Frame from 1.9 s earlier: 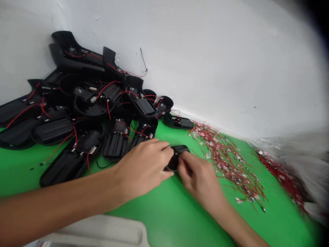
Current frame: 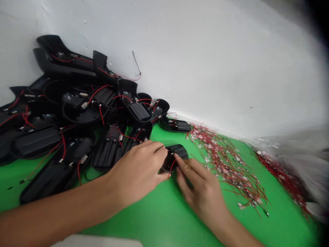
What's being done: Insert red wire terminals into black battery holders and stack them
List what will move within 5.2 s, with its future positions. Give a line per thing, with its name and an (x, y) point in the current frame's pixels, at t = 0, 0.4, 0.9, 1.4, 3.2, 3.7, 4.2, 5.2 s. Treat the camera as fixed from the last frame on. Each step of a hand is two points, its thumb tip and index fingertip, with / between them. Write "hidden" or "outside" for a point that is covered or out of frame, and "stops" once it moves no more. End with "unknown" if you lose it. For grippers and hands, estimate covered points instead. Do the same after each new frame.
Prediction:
black battery holder: (173, 156) (172, 157) (171, 156) (172, 156) (63, 46) stops
black battery holder: hidden hidden hidden hidden hidden hidden (212, 189) (176, 165)
left hand: (166, 172)/(161, 166) (165, 172)/(160, 167) (164, 170)/(159, 166) (163, 170)/(159, 167) outside (186, 246)/outside (172, 226)/(202, 183) (156, 182)/(168, 183)
right hand: (178, 171)/(172, 154) (179, 175)/(172, 153) (183, 164)/(176, 163) (181, 166)/(173, 161) unknown

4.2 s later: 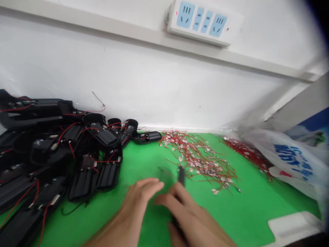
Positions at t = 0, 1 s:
black battery holder: (180, 189) (148, 177)
left hand: (152, 239)/(161, 186) (131, 200)/(140, 196)
right hand: (178, 225)/(153, 205) (174, 141)/(174, 143)

